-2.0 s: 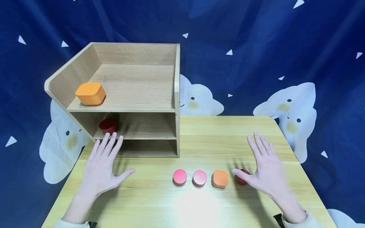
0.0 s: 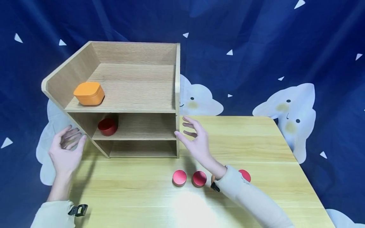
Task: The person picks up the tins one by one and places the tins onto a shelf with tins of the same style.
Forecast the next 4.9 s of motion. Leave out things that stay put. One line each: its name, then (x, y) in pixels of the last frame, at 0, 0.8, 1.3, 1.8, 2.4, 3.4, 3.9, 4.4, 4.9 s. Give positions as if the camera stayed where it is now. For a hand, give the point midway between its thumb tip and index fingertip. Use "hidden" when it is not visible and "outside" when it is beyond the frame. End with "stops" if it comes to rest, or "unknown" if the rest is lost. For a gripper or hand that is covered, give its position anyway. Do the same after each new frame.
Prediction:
wooden shelf: (125, 104) (125, 105) (128, 105) (135, 105) (149, 107) (173, 106) (184, 106) (194, 105) (202, 105)
left hand: (75, 131) (82, 131) (85, 132) (92, 133) (103, 134) (126, 134) (136, 133) (145, 132) (152, 132)
right hand: (178, 125) (175, 122) (179, 122) (186, 123) (198, 124) (221, 126) (230, 126) (238, 125) (246, 125)

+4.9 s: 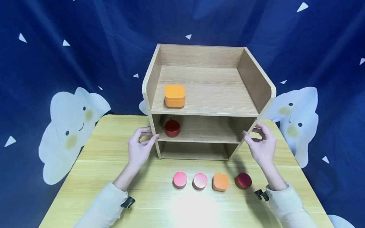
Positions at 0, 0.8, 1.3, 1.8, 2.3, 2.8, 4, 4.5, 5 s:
round red tin: (244, 181) (244, 181) (244, 181) (244, 181) (244, 181) (244, 181) (243, 177) (234, 167) (221, 157)
right hand: (247, 127) (250, 130) (249, 144) (249, 160) (243, 175) (241, 181) (241, 177) (232, 167) (219, 156)

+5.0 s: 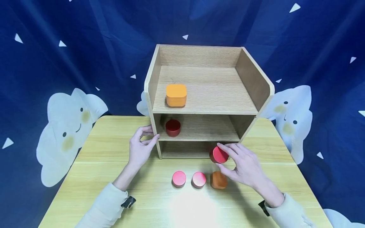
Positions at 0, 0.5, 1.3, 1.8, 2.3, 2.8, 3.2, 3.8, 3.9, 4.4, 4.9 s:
round red tin: (219, 155) (208, 146) (193, 136) (190, 132) (190, 129) stops
right hand: (217, 154) (205, 145) (191, 135) (187, 132) (187, 129) (188, 128) (195, 131) (208, 147) (209, 150) (213, 167) (216, 179)

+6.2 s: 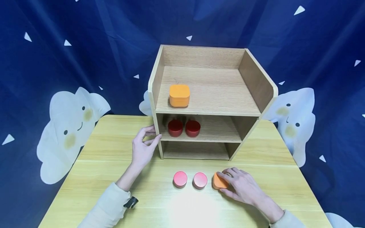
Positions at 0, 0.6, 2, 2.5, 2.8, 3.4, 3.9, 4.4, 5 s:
square orange tin: (221, 181) (221, 179) (215, 131) (211, 112) (209, 103) (204, 98) stops
right hand: (218, 183) (219, 181) (213, 133) (209, 112) (207, 103) (202, 98) (201, 95) (200, 95) (211, 116)

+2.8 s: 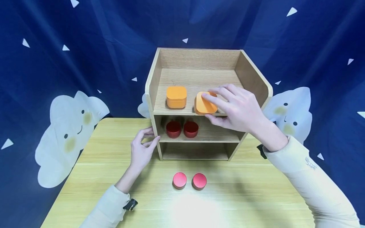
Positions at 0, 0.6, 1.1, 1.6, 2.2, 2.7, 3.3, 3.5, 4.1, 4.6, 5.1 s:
square orange tin: (206, 103) (201, 99) stops
right hand: (203, 104) (199, 98) (198, 96) (196, 96) (207, 117) (207, 149) (201, 175) (199, 180) (199, 182) (199, 183) (202, 185)

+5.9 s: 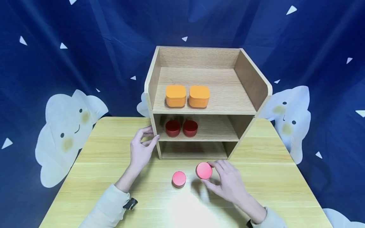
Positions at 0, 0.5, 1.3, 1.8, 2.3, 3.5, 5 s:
round red tin: (204, 171) (208, 154) (208, 137) (207, 131) stops
right hand: (204, 172) (208, 156) (208, 139) (208, 134) (207, 131) (208, 147) (180, 180)

